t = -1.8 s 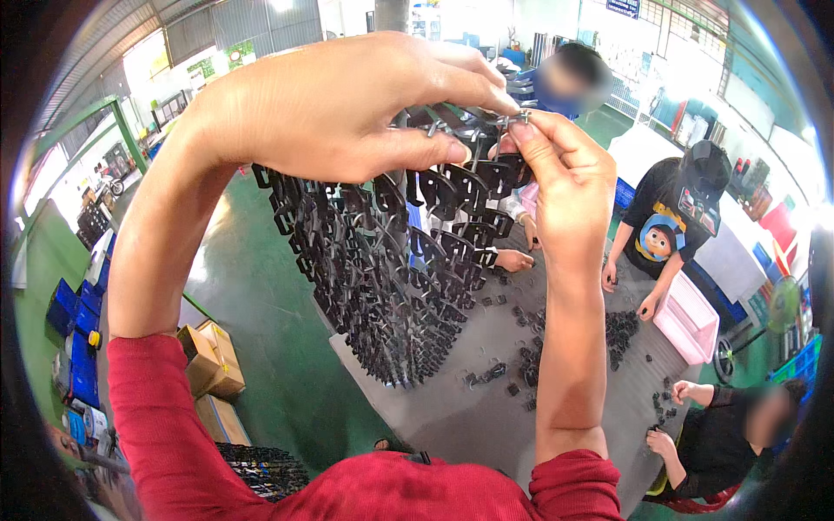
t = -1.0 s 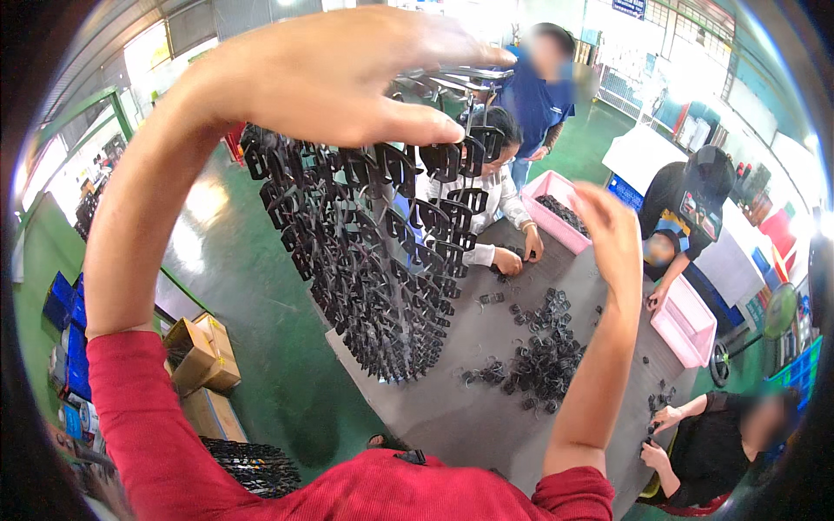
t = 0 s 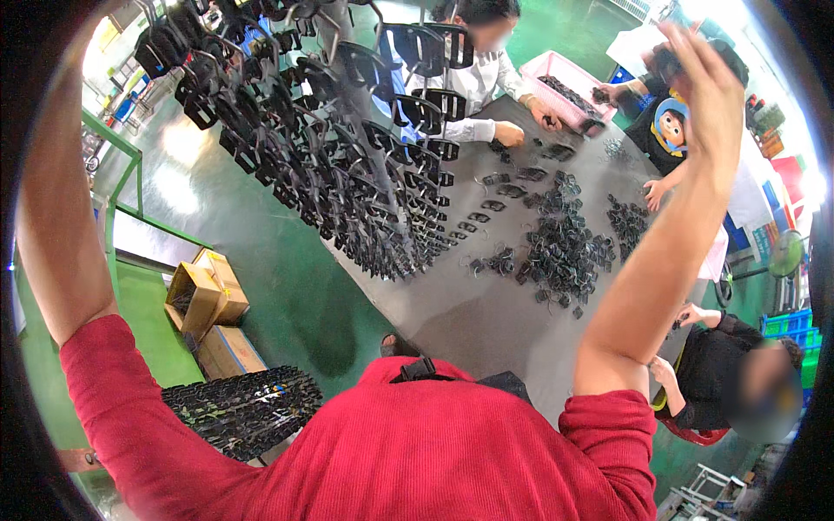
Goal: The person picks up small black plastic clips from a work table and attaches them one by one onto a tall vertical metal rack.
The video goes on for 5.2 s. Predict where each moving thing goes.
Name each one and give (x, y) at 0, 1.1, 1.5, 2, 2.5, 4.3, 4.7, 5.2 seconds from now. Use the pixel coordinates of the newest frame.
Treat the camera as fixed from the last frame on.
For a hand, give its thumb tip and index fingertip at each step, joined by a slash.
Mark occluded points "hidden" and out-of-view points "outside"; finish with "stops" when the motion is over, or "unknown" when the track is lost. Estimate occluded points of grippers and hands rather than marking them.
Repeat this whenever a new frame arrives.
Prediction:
tall metal rack: (341, 130) (298, 56) (287, 70) (288, 61) (289, 62) (263, 66) (241, 60) (230, 68)
chain of black clips: hidden (451, 79) (468, 88) (553, 171) hidden hidden hidden hidden
right hand: (680, 38)/(663, 28) outside outside (681, 66)/(665, 57) (595, 78)/(590, 57) (565, 41)/(544, 24) outside outside

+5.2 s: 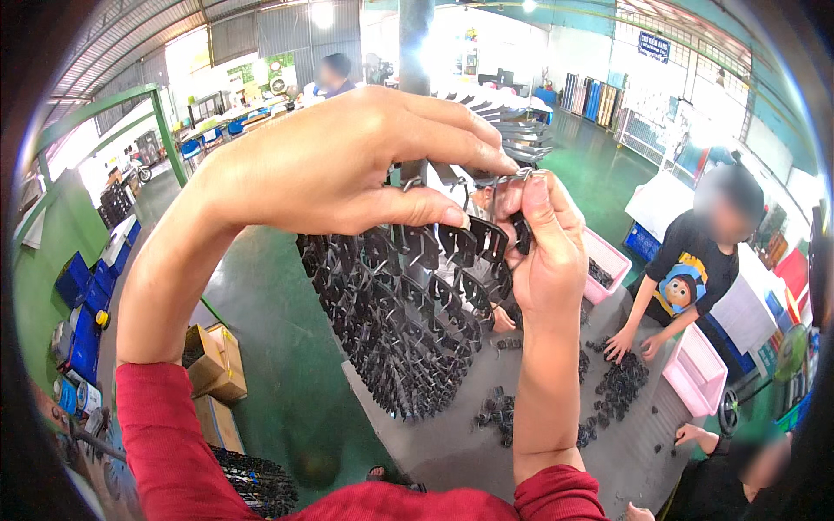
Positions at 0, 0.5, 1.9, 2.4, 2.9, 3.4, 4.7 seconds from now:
tall metal rack: (401, 287) (404, 291) (412, 290) (420, 284) (432, 278) (402, 281) (401, 271)
chain of black clips: (495, 302) (574, 352) hidden hidden hidden hidden hidden
chain of black clips: hidden (477, 306) (508, 315) (561, 340) hidden hidden hidden
left hand: (448, 231)/(505, 163) (461, 196)/(503, 141) (476, 223)/(522, 166) (505, 208)/(538, 147) (446, 233)/(507, 149) (430, 250)/(499, 166) (431, 226)/(489, 139)
right hand: (541, 176)/(511, 206) (656, 258)/(645, 265) (561, 184)/(535, 207) (644, 252)/(636, 260) (578, 222)/(547, 219) (546, 178)/(504, 201) (530, 162)/(495, 179)

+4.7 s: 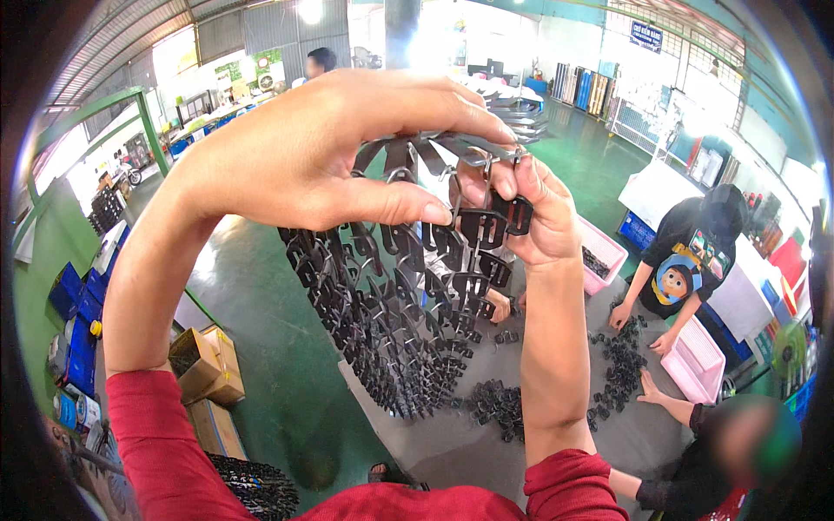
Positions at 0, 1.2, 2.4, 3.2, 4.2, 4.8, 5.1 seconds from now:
tall metal rack: (397, 284) (414, 269) (417, 302) (426, 292) (436, 305) (456, 336) (473, 341)
chain of black clips: hidden (489, 289) (563, 344) hidden hidden hidden hidden
chain of black clips: hidden hidden (489, 326) (509, 308) hidden hidden hidden
chain of black clips: hidden hidden hidden hidden (516, 325) (545, 348) (566, 350)
left hand: (430, 233)/(492, 134) (438, 217)/(489, 124) (504, 229)/(538, 144) (453, 238)/(516, 146) (468, 257)/(526, 136) (486, 285)/(542, 176) (526, 273)/(575, 189)
right hand: (536, 158)/(498, 177) (540, 153)/(495, 165) (659, 229)/(643, 240) (558, 163)/(523, 200) (613, 251)/(601, 254) (600, 195)/(557, 224) (619, 211)/(594, 229)

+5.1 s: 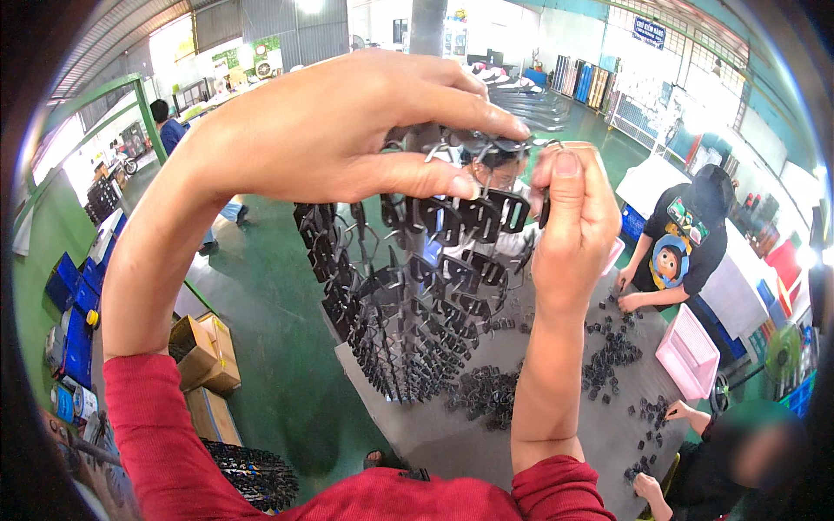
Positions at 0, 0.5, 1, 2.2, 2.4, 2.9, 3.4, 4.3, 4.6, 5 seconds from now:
tall metal rack: (407, 267) (391, 236) (379, 217) (370, 234) (377, 234) (373, 232) (357, 228) (343, 232) (344, 238) (340, 240)
chain of black clips: (511, 289) (579, 343) hidden hidden hidden hidden hidden hidden hidden hidden
chain of black clips: hidden (467, 257) (461, 240) hidden hidden hidden hidden hidden hidden hidden
chain of black clips: hidden hidden hidden (470, 260) (470, 267) (477, 273) (558, 355) hidden hidden hidden
chain of black clips: hidden hidden hidden hidden hidden hidden (427, 240) (432, 247) (511, 299) hidden
left hand: (452, 199)/(505, 128) (453, 173)/(508, 84) (400, 173)/(461, 100) (406, 159)/(464, 107) (416, 166)/(472, 107) (414, 140)/(474, 90) (431, 153)/(476, 72) (372, 151)/(425, 99) (410, 142)/(445, 83) (368, 191)/(435, 82)
right hand: (563, 155)/(542, 177) (632, 255)/(635, 273) (518, 121)/(477, 146) (531, 120)/(505, 153) (541, 121)/(506, 146) (533, 127)/(518, 145) (614, 259)/(622, 271) (481, 120)/(467, 144) (611, 182)/(603, 198) (529, 154)/(507, 162)

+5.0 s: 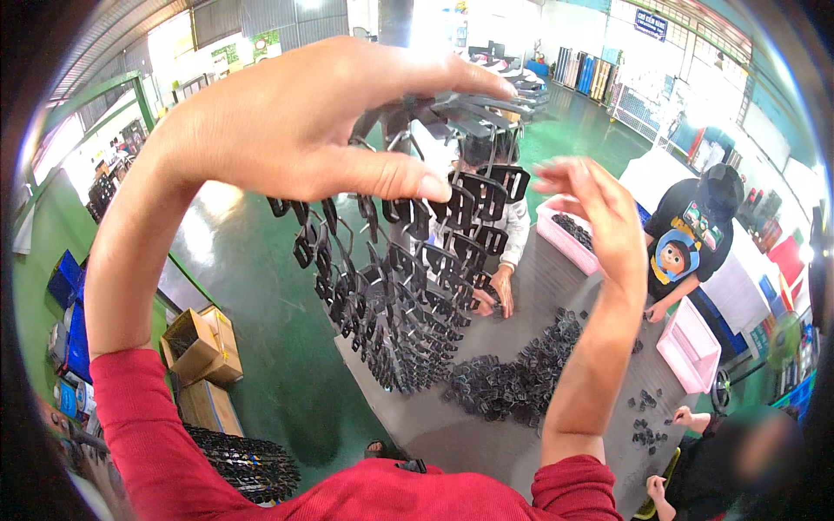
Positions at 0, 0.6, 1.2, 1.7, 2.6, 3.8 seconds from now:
tall metal rack: (397, 258) (394, 254) (378, 251) (389, 243) (403, 269) (398, 260)
chain of black clips: hidden hidden (455, 249) (464, 245) (547, 326) hidden
chain of black clips: hidden hidden hidden hidden (470, 277) (490, 275)
left hand: (435, 206)/(499, 87) (435, 204)/(497, 122) (473, 161)/(463, 73) (411, 170)/(463, 86) (484, 189)/(499, 96) (408, 181)/(477, 107)
right hand: (573, 164)/(547, 169) (555, 146)/(504, 179) (645, 227)/(645, 242) (527, 117)/(481, 123) (646, 204)/(633, 219) (536, 127)/(505, 168)

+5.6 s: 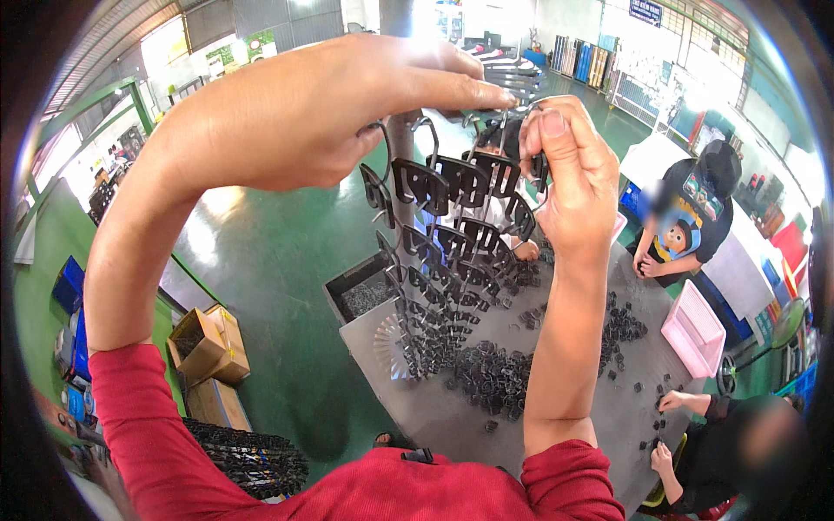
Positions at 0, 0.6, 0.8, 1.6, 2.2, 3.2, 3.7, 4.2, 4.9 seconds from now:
tall metal rack: (414, 247) (457, 249) (450, 243) (414, 226) (404, 232) (403, 236) (400, 240) (397, 261) (367, 237)
chain of black clips: (480, 245) (535, 263) (535, 270) hidden hidden hidden hidden hidden hidden
chain of black clips: hidden (510, 262) (510, 262) (478, 238) (499, 259) hidden hidden hidden hidden
chain of black clips: hidden hidden hidden (456, 239) (456, 239) (473, 251) (493, 267) hidden hidden
left hand: (354, 110)/(499, 103) (394, 106)/(548, 105) (404, 101)/(542, 98) (389, 91)/(512, 67) (373, 88)/(483, 73) (344, 94)/(414, 60) (337, 81)/(375, 56) (351, 102)/(452, 66) (350, 104)/(437, 68)
right hand: (546, 114)/(530, 136) (590, 118)/(563, 153) (589, 123)/(569, 147) (538, 92)/(490, 102) (552, 100)/(534, 118) (474, 86)/(431, 107) (462, 86)/(444, 104) (663, 217)/(672, 229) (477, 90)/(429, 112)

